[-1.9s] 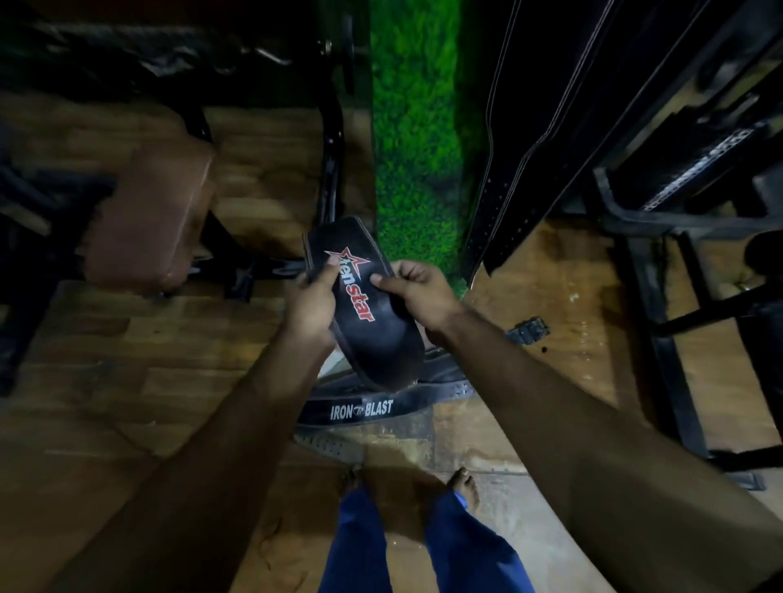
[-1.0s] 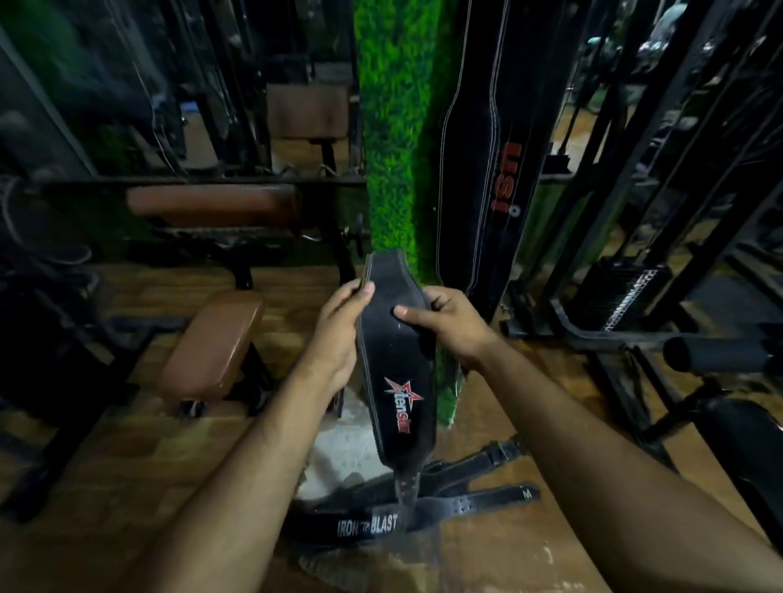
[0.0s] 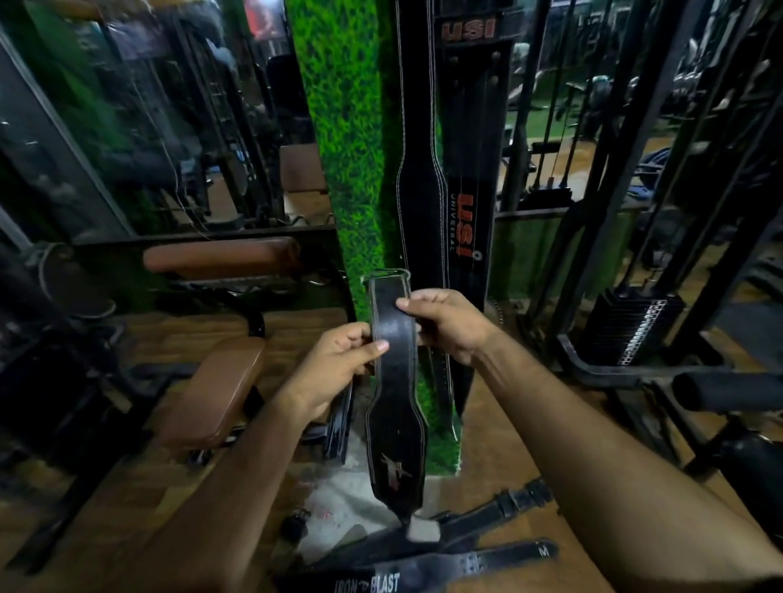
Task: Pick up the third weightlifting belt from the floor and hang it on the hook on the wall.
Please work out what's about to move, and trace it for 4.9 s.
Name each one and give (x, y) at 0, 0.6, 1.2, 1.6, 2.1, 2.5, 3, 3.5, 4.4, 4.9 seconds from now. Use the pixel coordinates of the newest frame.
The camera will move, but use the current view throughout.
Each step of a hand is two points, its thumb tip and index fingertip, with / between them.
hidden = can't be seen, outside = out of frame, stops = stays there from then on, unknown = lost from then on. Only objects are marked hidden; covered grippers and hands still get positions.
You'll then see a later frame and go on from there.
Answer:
black Tenstar weightlifting belt: (396, 455) (381, 442) (360, 355) (367, 333) (356, 343) (359, 344) (349, 345) (330, 365) (362, 384) (315, 403)
left hand: (385, 337)/(393, 337) (363, 274)/(362, 284) (340, 102)/(350, 139) (368, 160)/(368, 189) (345, 151)/(344, 169) (368, 236)/(350, 263) (304, 115)/(330, 122) (297, 116)/(313, 124) (276, 187)/(296, 191) (295, 217)/(315, 219)
right hand: (395, 307)/(407, 317) (373, 257)/(369, 261) (349, 80)/(360, 119) (365, 28)/(371, 54) (362, 43)/(365, 69) (355, 45)/(377, 78) (324, 125)/(325, 153) (321, 266)/(324, 274) (339, 346)/(355, 326) (331, 202)/(322, 222)

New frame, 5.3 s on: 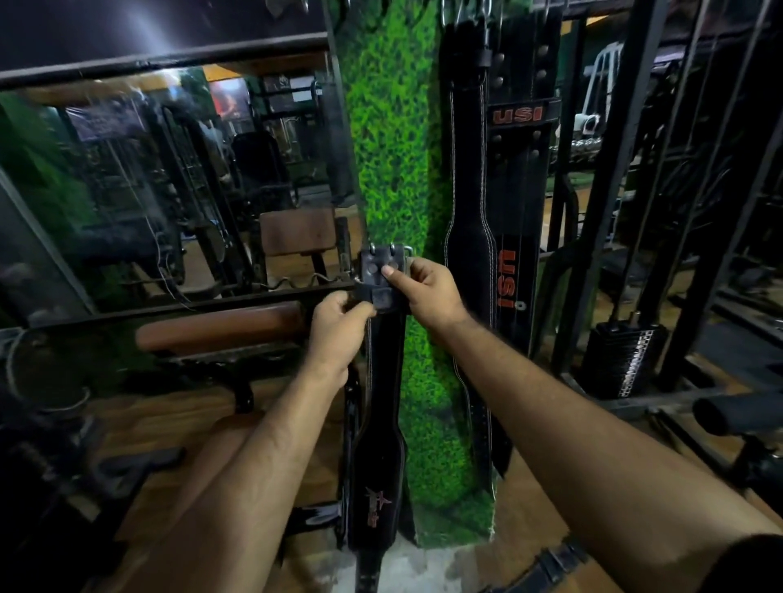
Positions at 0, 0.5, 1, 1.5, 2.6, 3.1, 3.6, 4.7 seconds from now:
black Tenstar weightlifting belt: (378, 489) (408, 498) (440, 400) (434, 315) (452, 312) (449, 326) (437, 335) (440, 345)
left hand: (374, 307)/(377, 301) (360, 274)/(371, 284) (396, 165)/(386, 168) (424, 20)/(424, 34) (427, 61)/(440, 67) (437, 203)/(434, 213) (433, 293)/(433, 286) (447, 449)/(441, 467)
right hand: (384, 275)/(386, 283) (375, 277)/(374, 273) (420, 165)/(423, 183) (452, 24)/(452, 49) (437, 103)/(443, 98) (439, 211)/(456, 233) (444, 298)/(440, 297) (450, 449)/(461, 463)

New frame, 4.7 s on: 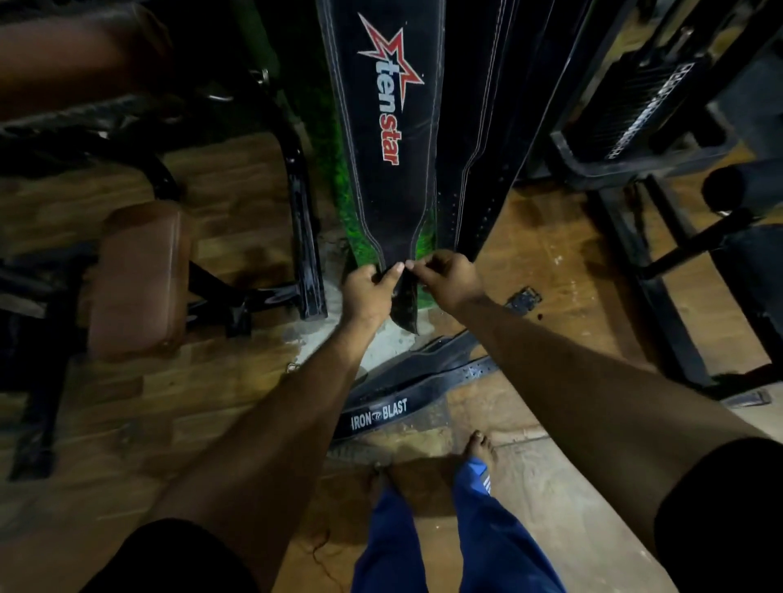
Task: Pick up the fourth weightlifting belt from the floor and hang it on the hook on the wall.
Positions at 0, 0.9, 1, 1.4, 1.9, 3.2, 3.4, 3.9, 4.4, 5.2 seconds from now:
black Tenstar weightlifting belt: (389, 92) (393, 32) stops
black Iron Blast weightlifting belt: (378, 415) (378, 415) (378, 415) (377, 413) (379, 427) (373, 401) (405, 415) (450, 420) (412, 437) (397, 491)
left hand: (400, 261)/(392, 282) (396, 362)/(396, 368) (389, 372)/(393, 376) (373, 410)/(373, 411) (366, 426)/(366, 430) (334, 336)/(339, 331) (352, 361)/(357, 345) (372, 304)/(389, 287) (363, 285)/(365, 234) (296, 216)/(301, 196)
right hand: (403, 262)/(417, 277) (418, 371)/(418, 370) (413, 377)/(413, 377) (389, 411)/(391, 401) (379, 415)/(383, 410) (372, 324)/(386, 338) (388, 314)/(387, 314) (426, 235)/(419, 222) (387, 167)/(375, 167) (342, 213)/(335, 205)

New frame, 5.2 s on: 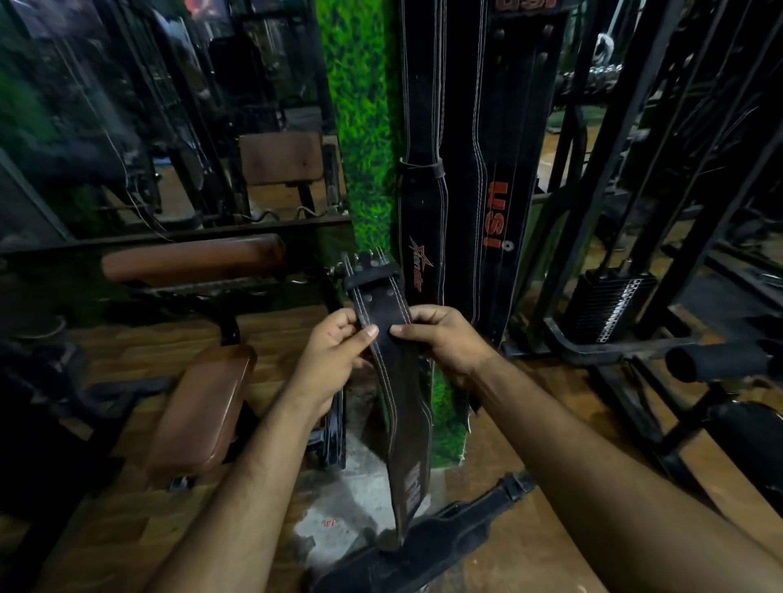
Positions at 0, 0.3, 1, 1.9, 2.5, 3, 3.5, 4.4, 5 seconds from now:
black Iron Blast weightlifting belt: (410, 471) (413, 492) (426, 414) (414, 388) (433, 405) (414, 388) (413, 377) (390, 371) (346, 420)
left hand: (373, 330)/(378, 320) (396, 349)/(405, 343) (407, 148)/(391, 183) (409, 105)/(418, 106) (412, 210)/(413, 199) (370, 67)/(387, 72) (327, 70)/(322, 69) (298, 46)/(291, 74) (333, 159)/(349, 152)
right hand: (392, 331)/(390, 327) (405, 308)/(400, 303) (415, 125)/(408, 133) (421, 16)/(410, 26) (409, 54)/(401, 58) (367, 194)/(362, 194) (371, 293)/(387, 289) (365, 258)/(368, 267) (356, 124)/(349, 142)

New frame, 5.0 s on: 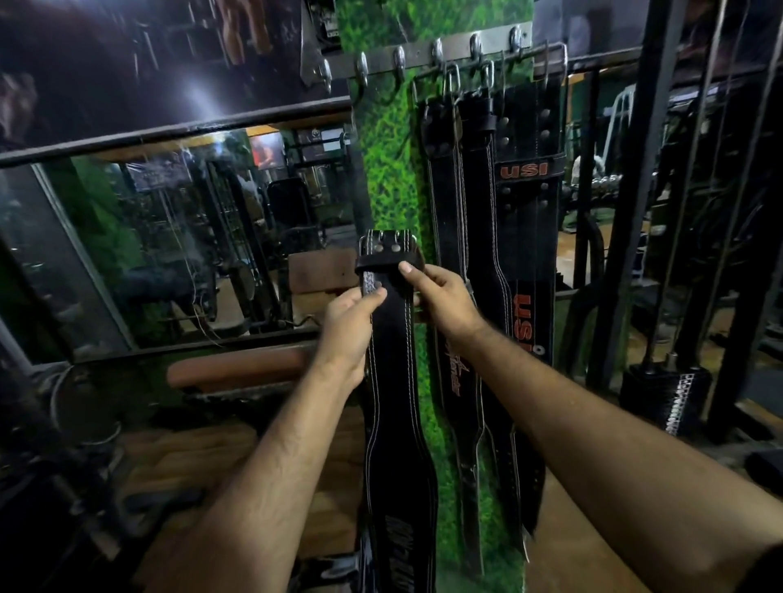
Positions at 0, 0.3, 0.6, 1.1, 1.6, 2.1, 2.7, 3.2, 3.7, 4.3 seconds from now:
black Iron Blast weightlifting belt: (401, 532) (399, 540) (416, 545) (433, 506) (423, 453) (430, 369) (433, 372) (435, 406) (430, 435) (429, 415)
left hand: (386, 294)/(399, 288) (382, 305)/(393, 304) (366, 289)/(359, 281) (361, 259)/(372, 271) (382, 186)/(380, 186) (383, 87)/(387, 106) (398, 108)/(399, 130) (411, 196)/(416, 199) (421, 307)/(422, 301) (427, 404)/(426, 398)
right hand: (404, 268)/(398, 280) (390, 278)/(388, 281) (381, 294)/(389, 285) (382, 279)/(394, 270) (411, 199)/(413, 190) (409, 91)/(414, 92) (419, 118)/(428, 117) (412, 199)/(423, 225) (430, 316)/(426, 313) (437, 410)/(433, 406)

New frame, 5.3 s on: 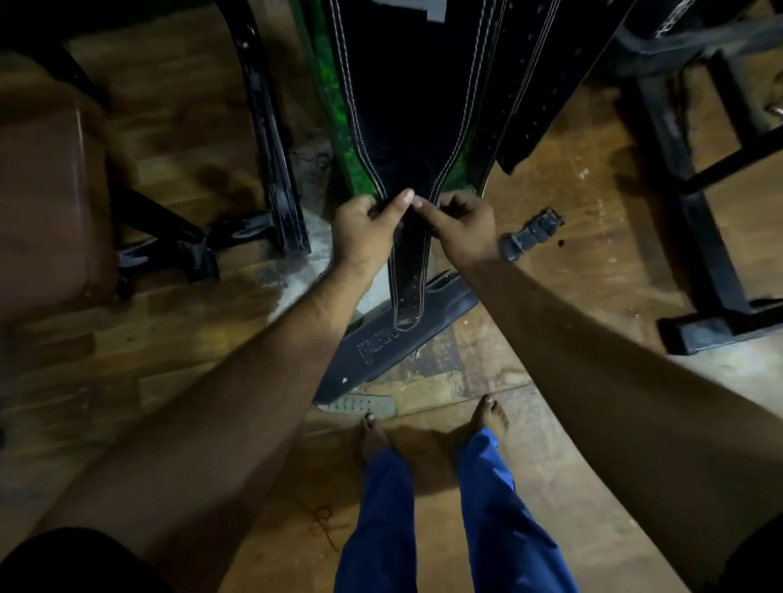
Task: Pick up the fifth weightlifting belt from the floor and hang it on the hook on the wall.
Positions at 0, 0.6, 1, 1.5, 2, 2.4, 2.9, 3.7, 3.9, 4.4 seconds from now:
wide black USI weightlifting belt: (447, 306) (447, 306) (447, 306) (451, 309) (440, 311) (445, 311) (446, 313) (700, 534) hidden hidden
narrower dark USI weightlifting belt: (377, 342) (377, 342) (377, 342) (397, 321) (410, 313) (347, 523) stops
left hand: (409, 193)/(387, 223) (433, 321)/(430, 324) (433, 325)/(428, 324) (432, 327)/(427, 307) (425, 313)/(421, 295) (439, 302)/(429, 284) (442, 262)/(419, 239) (522, 76)/(499, 98) (530, 110)/(510, 82) unknown
right hand: (412, 199)/(436, 219) (448, 316)/(445, 320) (442, 325)/(442, 327) (440, 322)/(443, 324) (441, 310)/(435, 316) (462, 307)/(452, 310) (466, 297)/(452, 300) (558, 228)/(529, 221) (762, 52)/(645, 110) unknown

